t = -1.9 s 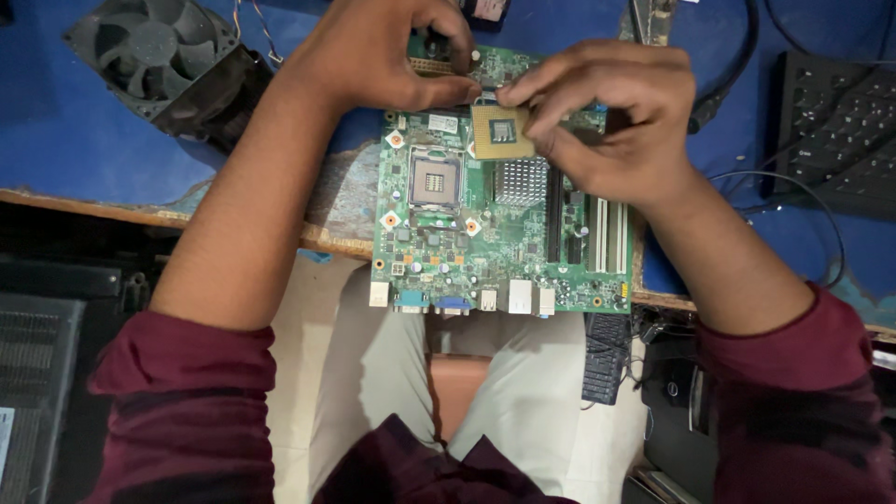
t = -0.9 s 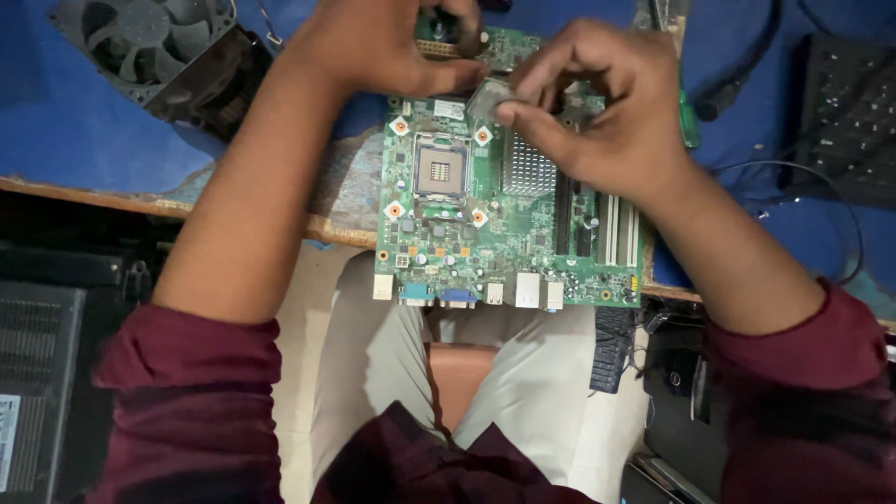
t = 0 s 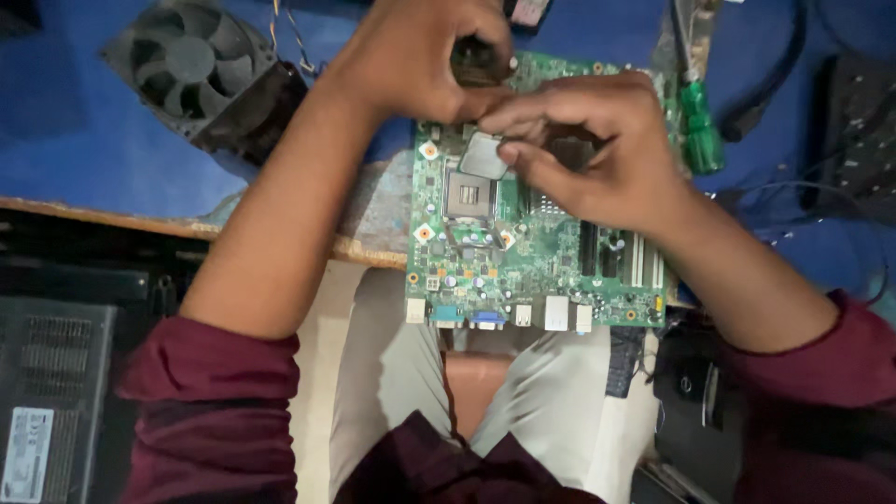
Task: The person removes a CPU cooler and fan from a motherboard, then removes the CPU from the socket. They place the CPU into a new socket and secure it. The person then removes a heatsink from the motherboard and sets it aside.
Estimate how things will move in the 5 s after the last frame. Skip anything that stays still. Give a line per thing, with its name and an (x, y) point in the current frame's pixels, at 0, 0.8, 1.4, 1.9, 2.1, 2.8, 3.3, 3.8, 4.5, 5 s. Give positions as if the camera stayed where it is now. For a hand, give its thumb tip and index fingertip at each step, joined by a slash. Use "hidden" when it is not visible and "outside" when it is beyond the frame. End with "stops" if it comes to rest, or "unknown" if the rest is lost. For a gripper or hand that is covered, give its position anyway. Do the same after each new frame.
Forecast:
square CPU chip: (484, 155) (477, 172) (475, 186) (477, 188) (477, 189) (483, 173) (481, 190) (480, 187) stops
right hand: (503, 142)/(492, 124) (496, 164)/(476, 147) (496, 182)/(476, 163) (495, 183)/(478, 167) (494, 188)/(478, 169) (497, 164)/(483, 148) (496, 184)/(481, 169) (495, 183)/(478, 167) stops

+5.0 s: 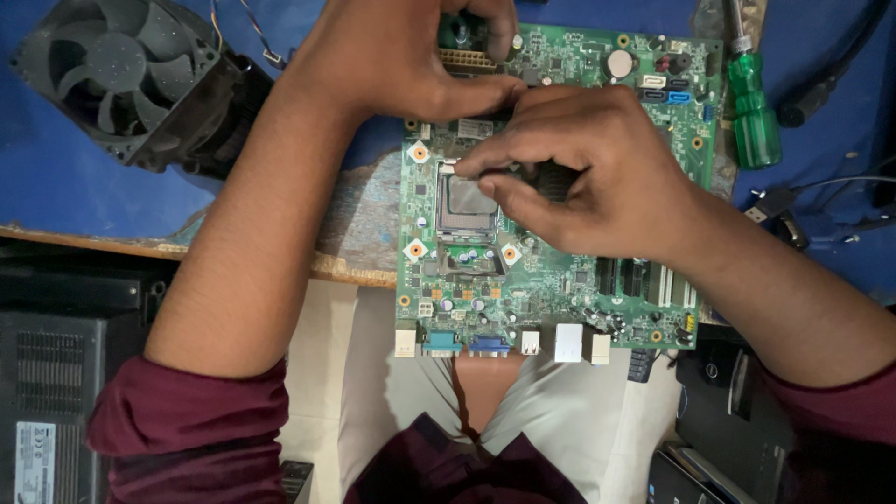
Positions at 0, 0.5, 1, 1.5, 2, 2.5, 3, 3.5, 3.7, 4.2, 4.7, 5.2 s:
right hand: (491, 187)/(469, 170) (491, 184)/(470, 167) (490, 199)/(471, 176) (489, 200)/(472, 181) (488, 200)/(471, 182) (490, 201)/(473, 182) (489, 200)/(474, 182) (489, 202)/(472, 184) stops

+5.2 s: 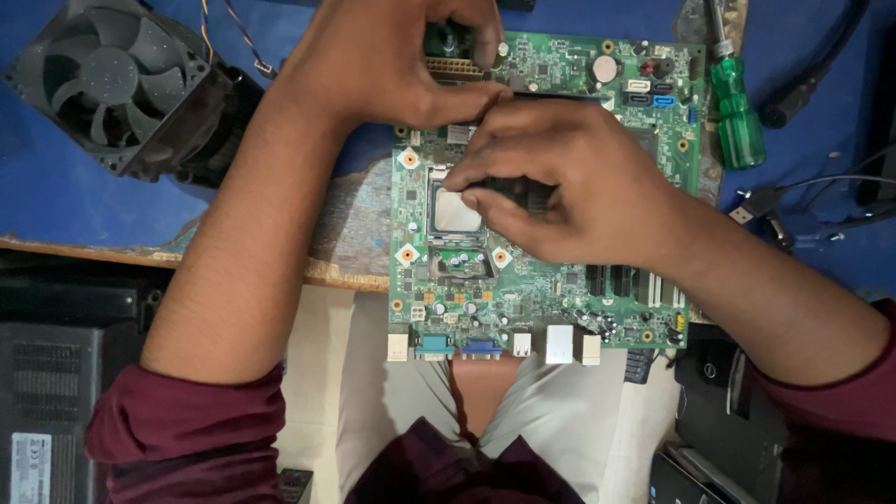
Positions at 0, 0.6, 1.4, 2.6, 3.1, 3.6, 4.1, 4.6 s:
square CPU chip: (456, 210) (455, 206) (452, 203) (446, 201) stops
metal CPU socket load plate: (461, 265) (461, 265) (461, 265) (461, 265) (461, 265) (461, 265) (461, 265) (431, 216)
left hand: (482, 99)/(466, 59) (482, 96)/(465, 56) (481, 95)/(460, 58) (476, 93)/(457, 53) (477, 91)/(457, 50) (472, 87)/(458, 42) stops
right hand: (478, 206)/(460, 188) (475, 203)/(458, 180) (473, 200)/(453, 177) (481, 211)/(458, 200) (493, 237)/(485, 232) (487, 218)/(434, 200) (459, 289)/(447, 229) (454, 199)/(458, 178)

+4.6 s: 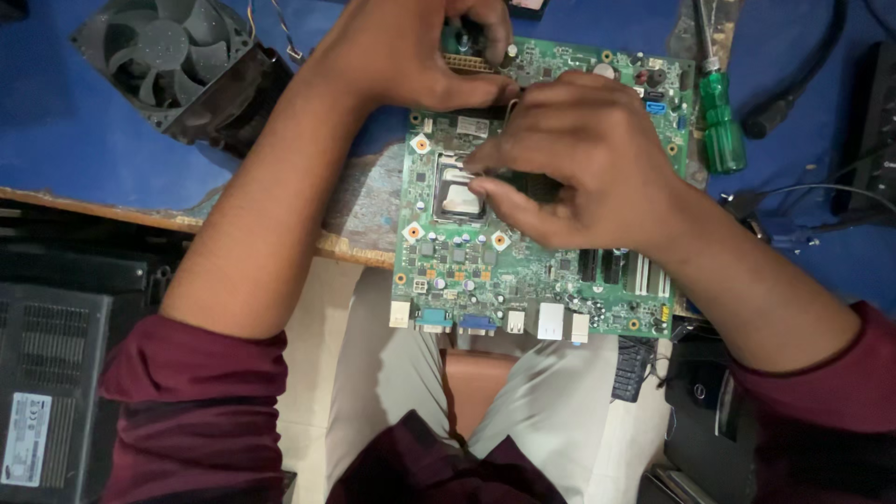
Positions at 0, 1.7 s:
right hand: (480, 188)/(486, 168) (489, 183)/(466, 165)

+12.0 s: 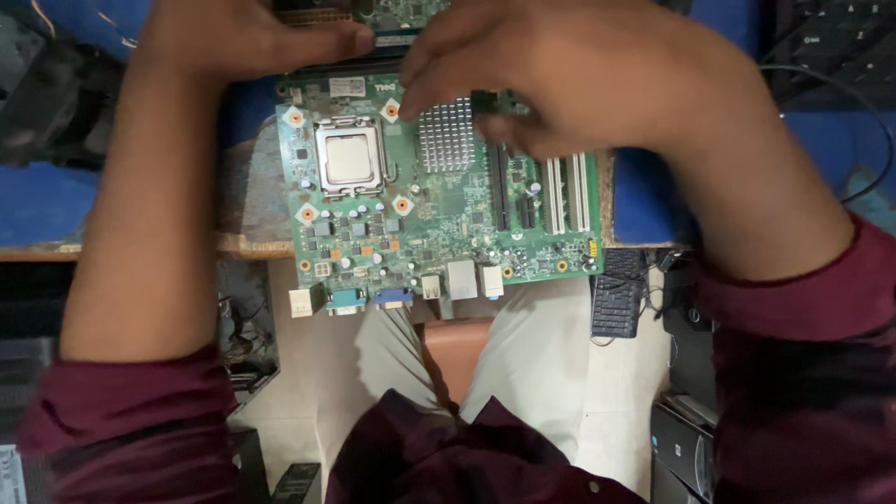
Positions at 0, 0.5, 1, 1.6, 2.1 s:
left hand: (354, 47)/(326, 24) (361, 43)/(341, 20) (365, 43)/(359, 36) (366, 40)/(371, 31) (365, 35)/(380, 26)
right hand: (484, 134)/(412, 103) (452, 186)/(409, 121) (453, 190)/(415, 121) (439, 191)/(410, 115) (445, 188)/(417, 133)

